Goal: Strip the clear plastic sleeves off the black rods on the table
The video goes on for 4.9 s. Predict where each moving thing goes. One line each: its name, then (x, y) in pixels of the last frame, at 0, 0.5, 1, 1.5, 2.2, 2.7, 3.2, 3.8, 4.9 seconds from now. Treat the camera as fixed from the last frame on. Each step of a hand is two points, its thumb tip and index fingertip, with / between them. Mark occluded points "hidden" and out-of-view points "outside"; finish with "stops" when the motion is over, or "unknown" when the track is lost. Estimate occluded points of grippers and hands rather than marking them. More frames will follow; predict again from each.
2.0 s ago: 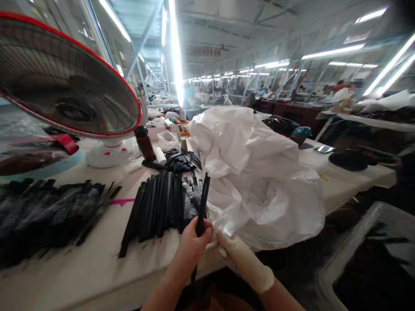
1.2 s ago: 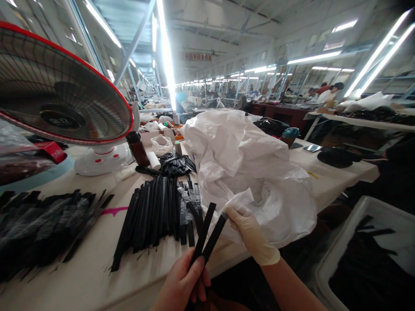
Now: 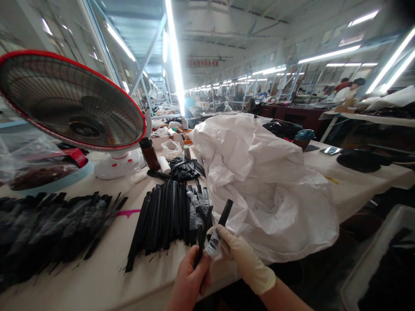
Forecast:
black rod: (217, 233) (209, 216) (209, 216) (209, 216) (209, 216) (209, 216) (209, 216) (209, 216) hidden
black rod: (200, 246) (195, 225) (211, 228) (209, 241) (211, 231) (222, 236) (199, 226) (199, 223) hidden
black rod: hidden hidden hidden hidden hidden hidden hidden (173, 203) (216, 228)
black rod: hidden hidden hidden hidden hidden hidden hidden (170, 207) (202, 234)
clear plastic sleeve: (213, 244) (209, 204) (209, 204) (209, 204) (209, 204) (209, 204) hidden hidden hidden
clear plastic sleeve: hidden (232, 222) (231, 229) (240, 216) (221, 221) (219, 242) (197, 205) (198, 215) hidden
clear plastic sleeve: hidden hidden hidden hidden hidden hidden (227, 232) (227, 225) (214, 231)
left hand: (209, 249)/(205, 263) (209, 217)/(208, 224) (214, 233)/(219, 238) (206, 250)/(205, 242) (204, 248)/(205, 250) (213, 250)/(213, 261) (198, 214)/(200, 213) (176, 211)/(175, 209) (210, 247)/(203, 255)
right hand: (224, 219)/(218, 226) (238, 203)/(231, 201) (234, 213)/(237, 227) (236, 209)/(240, 224) (227, 217)/(219, 225) (229, 217)/(220, 226) (238, 211)/(231, 226) (236, 204)/(229, 214) (223, 219)/(216, 228)

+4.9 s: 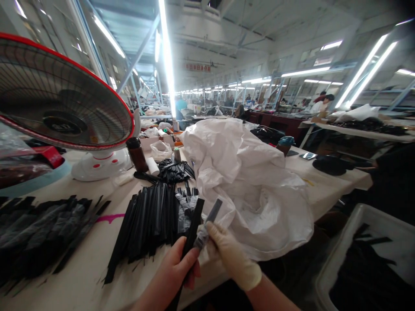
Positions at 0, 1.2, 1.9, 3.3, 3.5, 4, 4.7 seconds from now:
black rod: (205, 231) (200, 217) hidden hidden hidden hidden hidden
black rod: (191, 238) (178, 217) (204, 236) (208, 230) (204, 238) (207, 230) (189, 230)
clear plastic sleeve: (202, 234) (198, 200) hidden hidden hidden hidden hidden
clear plastic sleeve: hidden hidden (220, 243) (220, 214) (218, 222) (202, 240) (185, 209)
left hand: (198, 250)/(191, 259) (191, 217)/(188, 219) (218, 239)/(212, 241) (197, 243)/(197, 247) (196, 251)/(190, 265) (198, 246)/(195, 260) (165, 213)/(161, 208)
right hand: (212, 222)/(204, 231) (236, 197)/(239, 201) (225, 227)/(215, 232) (207, 233)/(200, 229) (224, 215)/(209, 219) (212, 220)/(201, 227) (214, 222)/(216, 233)

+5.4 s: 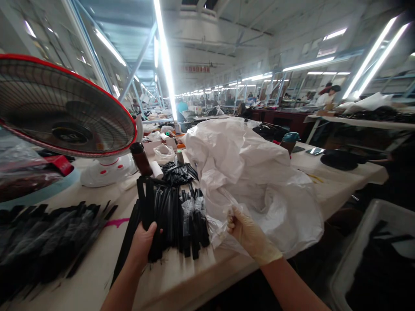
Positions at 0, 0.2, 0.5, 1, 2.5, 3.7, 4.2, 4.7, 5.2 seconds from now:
bunch of black rods: (147, 212) (148, 230) (169, 235) (185, 238) (176, 213) (176, 245) (181, 239) (185, 234) (183, 234)
clear plastic sleeve: (224, 225) (222, 222) (221, 221) (221, 219) (196, 201) hidden hidden hidden hidden
clear plastic sleeve: hidden hidden hidden hidden hidden (217, 227) (231, 211) (215, 232) (203, 245)
left hand: (157, 221)/(157, 221) (157, 227)/(159, 236) (176, 259)/(171, 271) (192, 265)/(185, 273) (190, 224)/(187, 222) (184, 262)/(180, 272) unknown
right hand: (233, 206)/(230, 212) (231, 205)/(228, 211) (227, 205)/(227, 212) (208, 227)/(210, 236) (243, 190)/(245, 191) (223, 216)/(223, 222) (228, 211)/(229, 220) (202, 247)/(200, 253) unknown

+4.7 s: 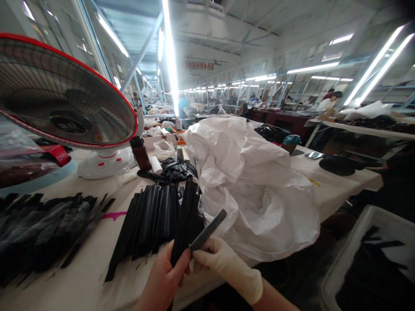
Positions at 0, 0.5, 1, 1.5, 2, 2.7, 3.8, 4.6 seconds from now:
bunch of black rods: (184, 229) (181, 229) (178, 210) (185, 207) (191, 203) (186, 240) (187, 223) (186, 217)
clear plastic sleeve: (213, 228) (200, 240) (193, 201) hidden hidden hidden hidden hidden
clear plastic sleeve: hidden hidden hidden hidden hidden (222, 224) (219, 213) (202, 228)
left hand: (190, 251)/(186, 260) (193, 250)/(188, 257) (188, 213)/(188, 209) unknown

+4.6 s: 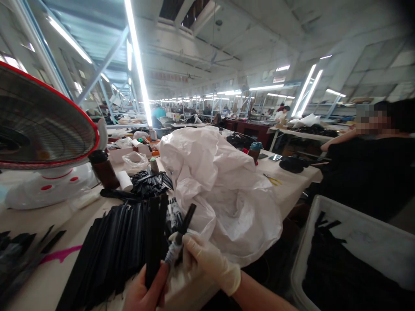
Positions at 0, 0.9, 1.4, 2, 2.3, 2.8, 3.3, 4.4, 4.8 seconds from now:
bunch of black rods: (156, 242) (168, 229) (179, 235) (184, 228) (180, 229) (170, 267) (170, 253) hidden hidden
black rod: hidden hidden hidden hidden hidden (193, 256) (191, 251) (176, 233) hidden
black rod: hidden hidden hidden hidden hidden hidden hidden (159, 233) (145, 243)
clear plastic sleeve: (174, 251) (158, 222) hidden hidden hidden hidden hidden hidden hidden
clear plastic sleeve: hidden (216, 217) (197, 271) (194, 283) (197, 278) (224, 214) (203, 230) (172, 215) hidden
left hand: (170, 259)/(166, 272) (182, 245)/(179, 245) (194, 245)/(189, 239) (189, 248)/(190, 242) (184, 241)/(185, 240) (178, 288)/(176, 309) (176, 271)/(177, 264) (167, 231)/(169, 225) (159, 246)/(157, 242)
right hand: (188, 228)/(175, 238) (215, 205)/(216, 216) (191, 305)/(188, 304) (188, 300)/(188, 301) (192, 283)/(196, 289) (213, 218)/(214, 228) (184, 264)/(184, 269) (229, 195)/(226, 195) (222, 195)/(224, 193)

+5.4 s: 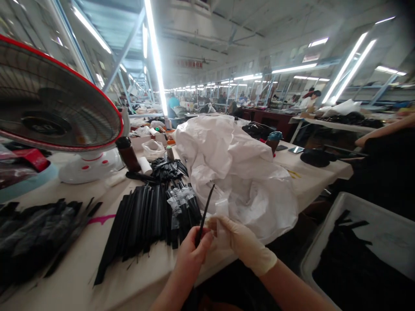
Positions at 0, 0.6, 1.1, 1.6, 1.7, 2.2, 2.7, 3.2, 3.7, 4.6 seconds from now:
black rod: (200, 232) (191, 231) (197, 245) (194, 242) (195, 241) (195, 245) (194, 252) (189, 235) (195, 218) (190, 200)
clear plastic sleeve: (219, 220) (210, 219) (218, 200) (216, 202) (216, 200) (215, 199) (214, 200) (206, 205) (203, 203) (184, 196)
left hand: (212, 232)/(210, 235) (192, 238)/(199, 246) (194, 260)/(204, 269) (192, 256)/(201, 264) (193, 253)/(202, 263) (193, 256)/(202, 272) (189, 258)/(198, 283) (191, 240)/(193, 246) (189, 234)/(190, 245) (191, 209)/(188, 201)
right hand: (220, 214)/(210, 220) (213, 205)/(212, 210) (213, 192)/(215, 203) (211, 196)/(212, 204) (211, 197)/(212, 206) (209, 198)/(207, 195) (209, 200)/(209, 211) (192, 218)/(196, 228) (204, 201)/(199, 216) (243, 229)/(246, 223)

